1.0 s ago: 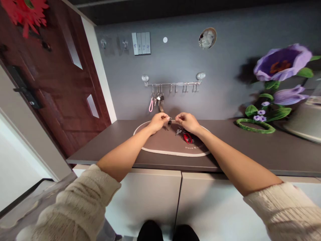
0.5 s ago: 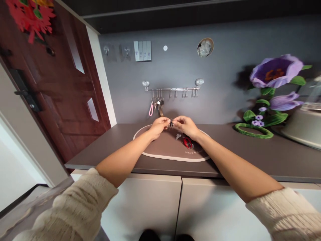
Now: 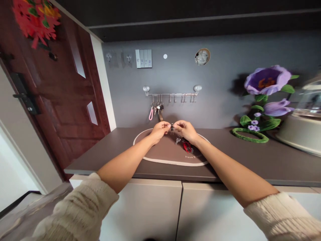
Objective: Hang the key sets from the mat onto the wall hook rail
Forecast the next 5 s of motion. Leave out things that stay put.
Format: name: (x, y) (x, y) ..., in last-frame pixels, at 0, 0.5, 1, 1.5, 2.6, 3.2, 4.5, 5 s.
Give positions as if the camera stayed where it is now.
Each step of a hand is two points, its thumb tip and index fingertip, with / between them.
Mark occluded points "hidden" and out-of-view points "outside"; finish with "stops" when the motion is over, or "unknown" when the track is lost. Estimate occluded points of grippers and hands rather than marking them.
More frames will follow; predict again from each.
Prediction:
small black-headed key set: (172, 128) (173, 118) (170, 105) stops
silver key set: (178, 141) (178, 141) (178, 141) (178, 141) (178, 141) (177, 138) (176, 130) (177, 128)
left hand: (172, 126)/(170, 126) (169, 125)/(169, 128) (168, 125)/(168, 129) (168, 124)/(168, 128) (170, 128)/(170, 131) (175, 136)/(177, 134) (177, 128)/(175, 128) (177, 125)/(176, 125)
right hand: (173, 126)/(174, 127) (175, 116)/(175, 118) (172, 103)/(173, 102) (172, 103)/(171, 103) (175, 107)/(173, 108) (184, 120)/(183, 121) (178, 129)/(178, 130) (177, 126)/(178, 128)

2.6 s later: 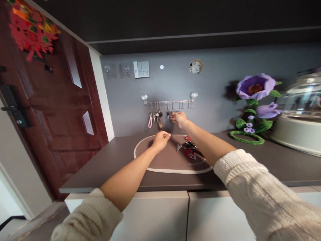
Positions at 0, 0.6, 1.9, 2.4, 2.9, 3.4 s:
silver key set: (179, 147) (178, 145) (176, 136) (177, 135) (178, 132) (178, 116)
left hand: (170, 134)/(170, 137) (176, 143)/(177, 140) (177, 134)/(175, 134) (177, 132)/(175, 132) (177, 129)/(176, 129) (173, 129)/(174, 132)
right hand: (173, 113)/(172, 114) (183, 126)/(183, 127) (178, 135)/(178, 136) (177, 133)/(178, 134) (179, 129)/(180, 131) (180, 114)/(180, 114)

